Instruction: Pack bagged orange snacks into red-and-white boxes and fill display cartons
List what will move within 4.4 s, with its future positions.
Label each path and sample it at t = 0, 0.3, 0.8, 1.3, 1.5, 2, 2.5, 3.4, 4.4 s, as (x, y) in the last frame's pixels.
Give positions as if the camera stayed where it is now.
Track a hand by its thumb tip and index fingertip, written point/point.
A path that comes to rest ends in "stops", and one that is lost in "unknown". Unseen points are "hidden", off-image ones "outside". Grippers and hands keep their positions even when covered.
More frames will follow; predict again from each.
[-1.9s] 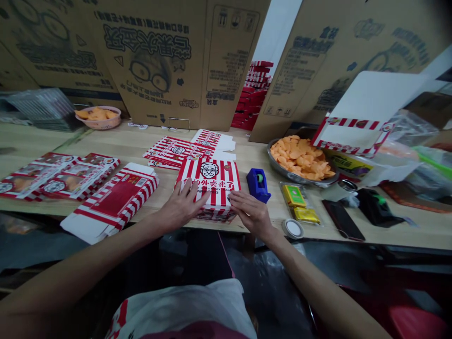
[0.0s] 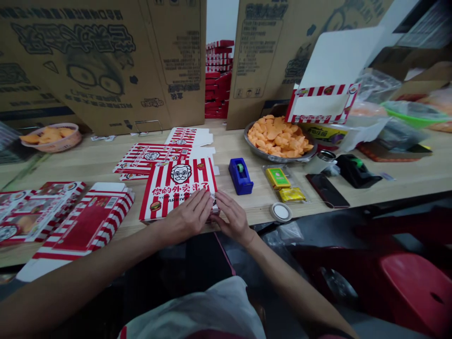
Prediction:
left hand: (206, 216)/(214, 201) (205, 218)/(213, 208) (177, 212)/(187, 201) (181, 211)/(190, 201) (183, 209)/(188, 201) (177, 211)/(188, 202) (180, 210)/(189, 202) (185, 199)/(187, 194) (144, 203)/(167, 193)
right hand: (213, 217)/(213, 204) (216, 217)/(211, 216) (211, 206)/(205, 203) (254, 179)/(252, 178) (249, 179)/(248, 183) (251, 184)/(251, 187) (251, 197)/(252, 203) (184, 210)/(187, 216) unknown

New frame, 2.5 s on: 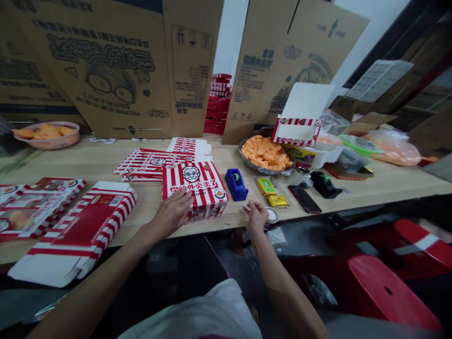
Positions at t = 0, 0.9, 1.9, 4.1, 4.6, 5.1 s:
left hand: (188, 206)/(195, 200) (194, 197)/(194, 193) (161, 196)/(176, 191) unknown
right hand: (247, 198)/(248, 204) (193, 205)/(194, 212) unknown

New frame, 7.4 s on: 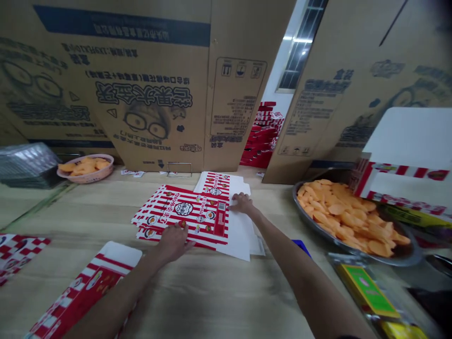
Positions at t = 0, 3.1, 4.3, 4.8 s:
red-and-white striped display carton: (194, 218) outside outside outside
right hand: (229, 208)/(232, 200) outside (295, 325)/(276, 267) outside/(179, 308)

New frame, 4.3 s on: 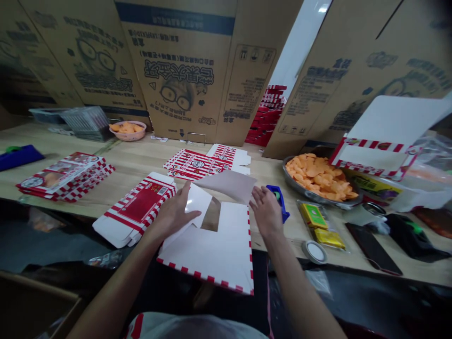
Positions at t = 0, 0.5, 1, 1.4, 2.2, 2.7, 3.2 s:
red-and-white striped display carton: (210, 234) (203, 236) (203, 241) (208, 246) (208, 252) (206, 241) (213, 256)
left hand: (197, 209)/(190, 181) (183, 200)/(183, 186) (182, 199)/(180, 185) (196, 221)/(183, 182) (198, 235)/(188, 188) (191, 214)/(181, 183) (130, 278)/(136, 266)
right hand: (258, 189)/(256, 181) (205, 221)/(202, 187) unknown

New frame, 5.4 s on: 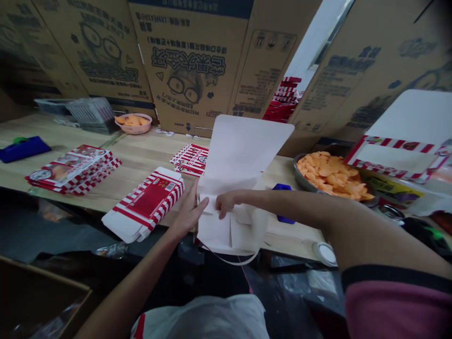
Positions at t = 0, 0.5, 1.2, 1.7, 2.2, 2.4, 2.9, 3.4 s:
red-and-white striped display carton: (233, 202) (240, 210) (248, 211) (244, 208) (253, 216) stops
right hand: (222, 220)/(223, 215) (225, 221)/(223, 218) (213, 223)/(218, 217) (216, 212)/(217, 216) (227, 229)/(226, 227) (233, 233)/(229, 231) (231, 231)/(227, 230) (229, 231)/(229, 226)

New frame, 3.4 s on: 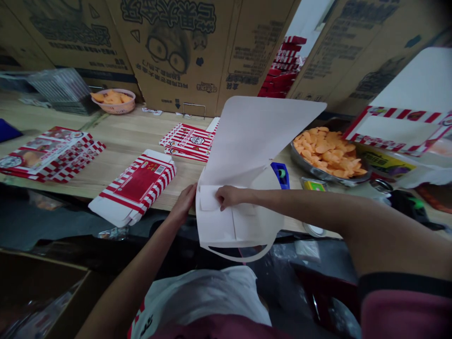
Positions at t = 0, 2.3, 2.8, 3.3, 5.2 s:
red-and-white striped display carton: (240, 196) (234, 164) (162, 126) (120, 103) (120, 103)
red-and-white striped display carton: (188, 141) (188, 141) (188, 141) (207, 151) (333, 141)
left hand: (200, 184)/(203, 190) (202, 208)/(189, 185) unknown

